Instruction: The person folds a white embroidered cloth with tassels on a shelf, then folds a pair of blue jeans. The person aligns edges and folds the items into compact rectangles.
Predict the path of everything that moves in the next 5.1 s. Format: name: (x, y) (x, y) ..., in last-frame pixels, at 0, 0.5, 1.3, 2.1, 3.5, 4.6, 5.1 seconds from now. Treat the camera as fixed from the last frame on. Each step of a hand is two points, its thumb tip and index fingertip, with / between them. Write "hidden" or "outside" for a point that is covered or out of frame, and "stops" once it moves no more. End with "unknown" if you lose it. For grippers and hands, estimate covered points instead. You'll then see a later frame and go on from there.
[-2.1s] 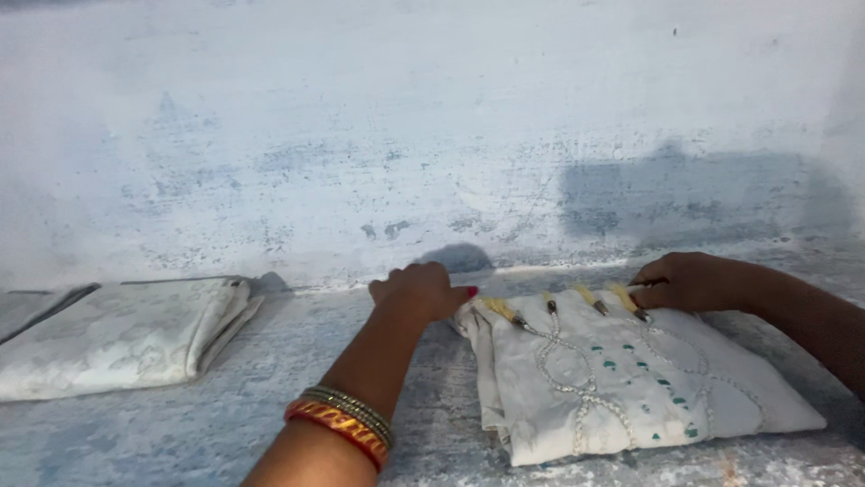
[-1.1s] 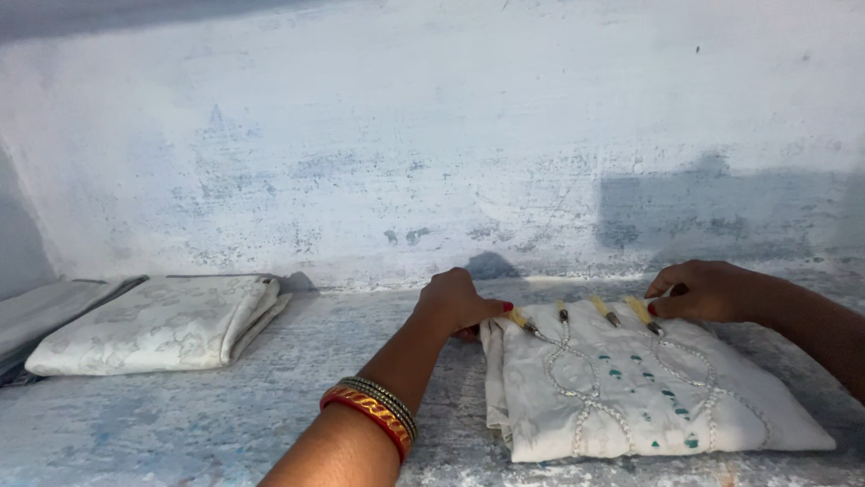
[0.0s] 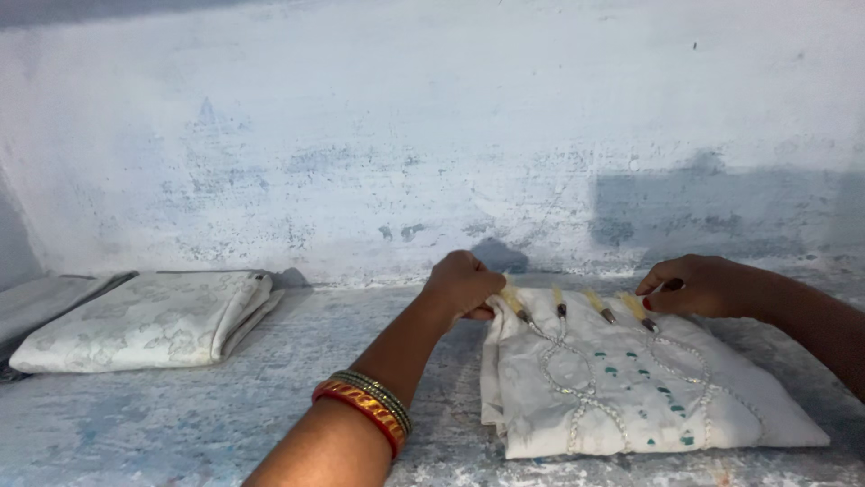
white embroidered cloth with tassels: (630, 376) (634, 380) (636, 367) (369, 211) (139, 288) stops
left hand: (502, 284)/(492, 292) (519, 301)/(471, 285) (531, 300)/(517, 259) (205, 102)/(220, 81) (234, 364)/(249, 320) (534, 410)/(525, 390) outside/(466, 457)
right hand: (650, 304)/(648, 294) (652, 313)/(670, 311) (637, 273)/(655, 243) (430, 103)/(445, 85) (276, 349)/(281, 343) (552, 436)/(551, 405) outside/(500, 472)

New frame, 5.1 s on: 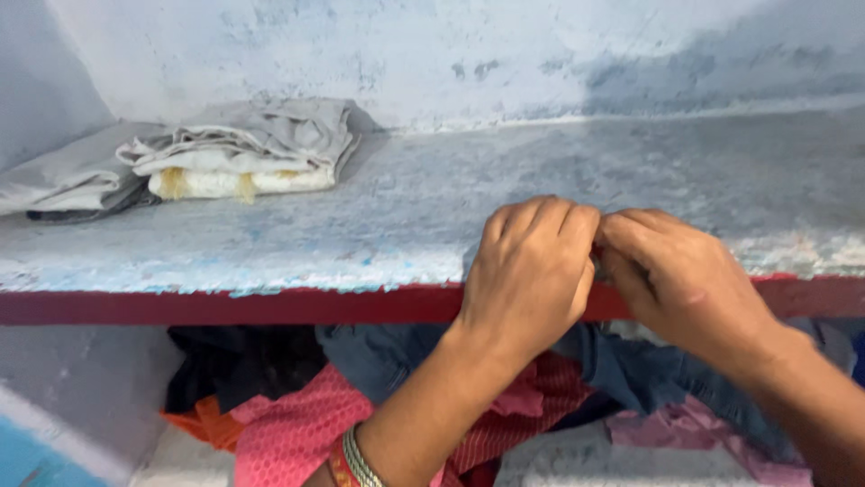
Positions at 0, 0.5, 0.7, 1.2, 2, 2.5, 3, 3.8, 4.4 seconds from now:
blue jeans: (406, 354) (406, 354) (403, 345) (400, 350) (519, 424) (821, 283) outside (656, 125) (717, 97)
left hand: (580, 251)/(587, 222) (464, 439)/(458, 395) (449, 454)/(440, 416) (324, 370)/(369, 361) (501, 412)/(542, 387) (539, 316)/(539, 282) (683, 327)/(684, 316) outside/(567, 16) outside
right hand: (608, 258)/(605, 239) (480, 384)/(465, 354) (470, 361)/(452, 317) (482, 340)/(475, 323) (535, 389)/(531, 354) (837, 155)/(829, 96) outside (778, 170)/(764, 164) (729, 16)/outside

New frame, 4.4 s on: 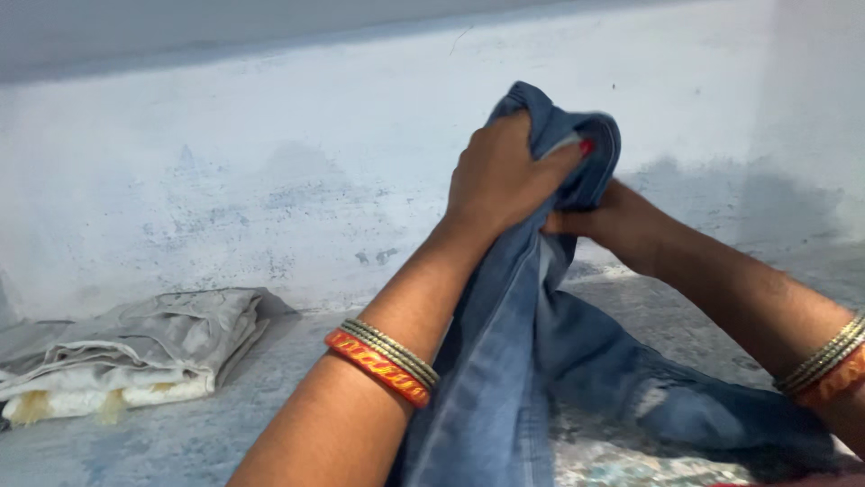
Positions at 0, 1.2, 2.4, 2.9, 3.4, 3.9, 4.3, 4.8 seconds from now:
blue jeans: (527, 311) (515, 351) (554, 309) (539, 303) (548, 311) (570, 312) (585, 319) (604, 304)
left hand: (574, 153)/(533, 152) (389, 342)/(403, 283) (441, 346)/(433, 323) (440, 341)/(434, 327) (369, 286)/(382, 262) (545, 313)/(531, 310) (535, 301)/(523, 289) (630, 375)/(617, 342)
right hand: (546, 223)/(541, 197) (575, 307)/(564, 284) (685, 229)/(687, 196) (622, 275)/(615, 262) (656, 252)/(650, 251) (651, 253)/(646, 255) (645, 246)/(640, 247) (645, 245)/(640, 250)

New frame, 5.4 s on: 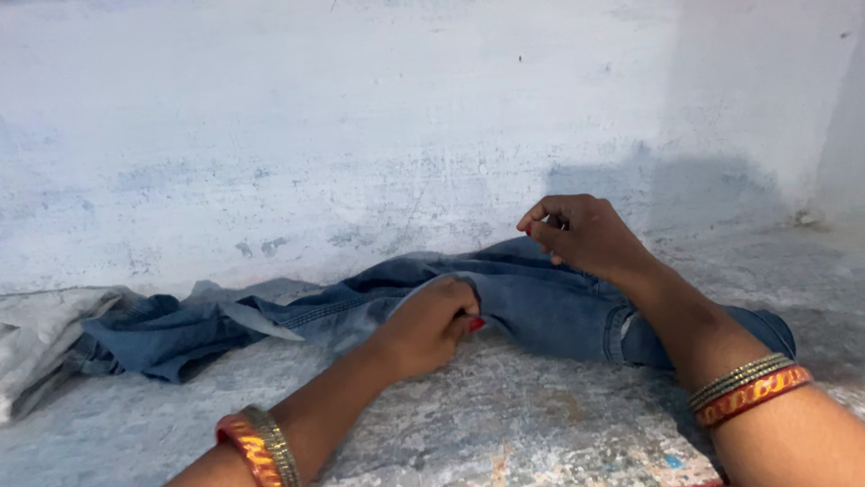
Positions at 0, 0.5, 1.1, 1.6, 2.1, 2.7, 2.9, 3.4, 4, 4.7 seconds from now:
blue jeans: (480, 298) (464, 307) (464, 292) (464, 290) (449, 301) (447, 297) (441, 301) (476, 320) (492, 328) (442, 313)
left hand: (467, 323)/(470, 317) (441, 284)/(441, 285) (493, 371)/(491, 350) (495, 361)/(492, 355) (513, 334)/(503, 323) (519, 375)/(505, 360) (515, 354)/(504, 350) (537, 363)/(513, 344) (482, 312)/(475, 310) (436, 276)/(420, 268)
right hand: (531, 225)/(526, 229) (508, 228)/(512, 231) (515, 234)/(518, 238) (515, 233)/(517, 237) (524, 225)/(523, 229) (560, 169)/(550, 180) (553, 283)/(532, 243) (767, 335)/(720, 296) (736, 368)/(705, 303) (461, 363)/(460, 342)

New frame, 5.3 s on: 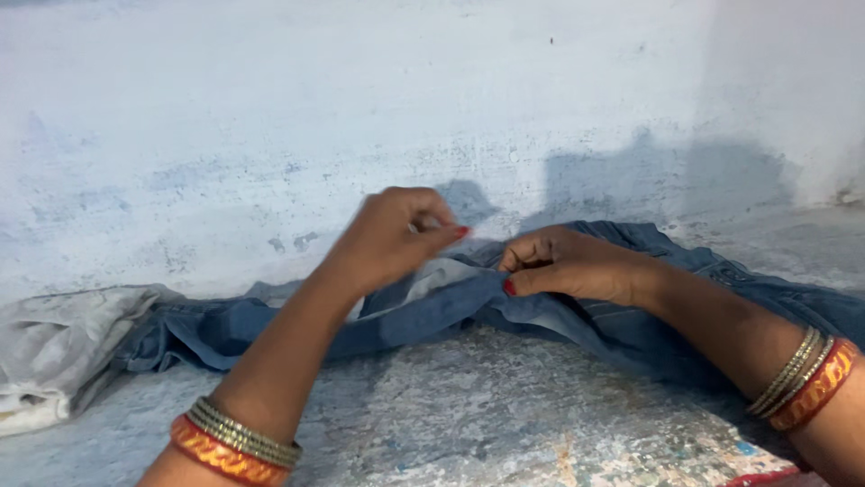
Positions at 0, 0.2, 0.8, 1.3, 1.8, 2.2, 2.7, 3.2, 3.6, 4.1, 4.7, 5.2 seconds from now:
blue jeans: (487, 295) (503, 303) (493, 320) (499, 331) (502, 324) (500, 328) (500, 325) (505, 326) (530, 313) (522, 328) (505, 307) (479, 296)
left hand: (456, 242)/(445, 246) (486, 314)/(463, 293) (425, 349)/(423, 335) (441, 399)/(424, 383) (447, 388)/(447, 371) (451, 391)/(453, 370) (451, 394)/(446, 370) (454, 391)/(449, 368) (490, 385)/(485, 353) (452, 333)/(444, 322) (429, 292)/(424, 278) (207, 281)/(214, 281)
right hand: (508, 291)/(511, 297) (509, 282)/(506, 287) (514, 262)/(506, 271) (557, 296)/(549, 280) (602, 277)/(623, 266) (610, 282)/(627, 271) (648, 274)/(691, 255) (656, 275)/(700, 259) (713, 225)/(748, 199) (467, 345)/(468, 327) (473, 262)/(470, 271) (465, 265)/(472, 274)

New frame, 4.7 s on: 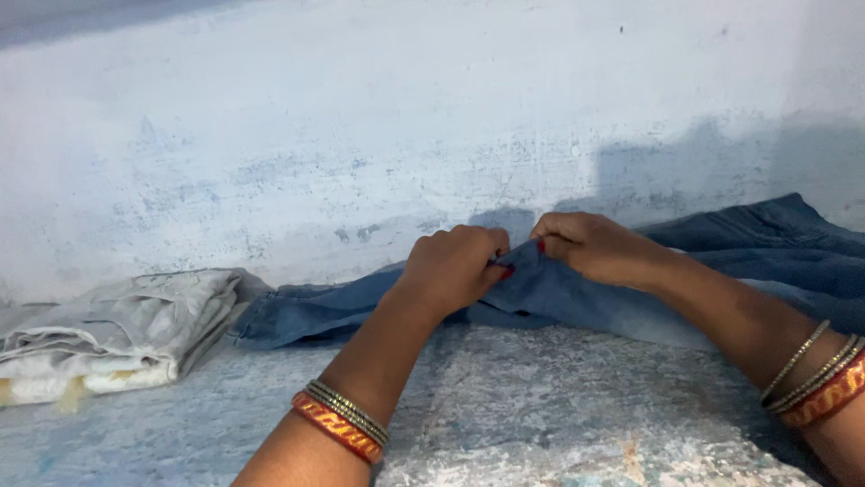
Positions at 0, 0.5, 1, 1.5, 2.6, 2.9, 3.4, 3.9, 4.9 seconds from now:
blue jeans: (574, 291) (555, 280) (508, 312) (494, 349) (493, 357) (494, 354) stops
left hand: (499, 274)/(493, 260) (293, 259)/(298, 260) (141, 319)/(166, 300) (54, 443)/(90, 419) (156, 382)/(164, 340) (190, 415)/(177, 411) (387, 440)/(381, 378) (434, 425)/(420, 371) outside/(638, 430)
right hand: (542, 246)/(537, 256) (535, 248)/(539, 259) (560, 368)/(554, 359) (505, 342)/(496, 344) (510, 318)/(505, 312) (508, 308)/(507, 299) (531, 283)/(523, 278) (619, 217)/(606, 214) outside

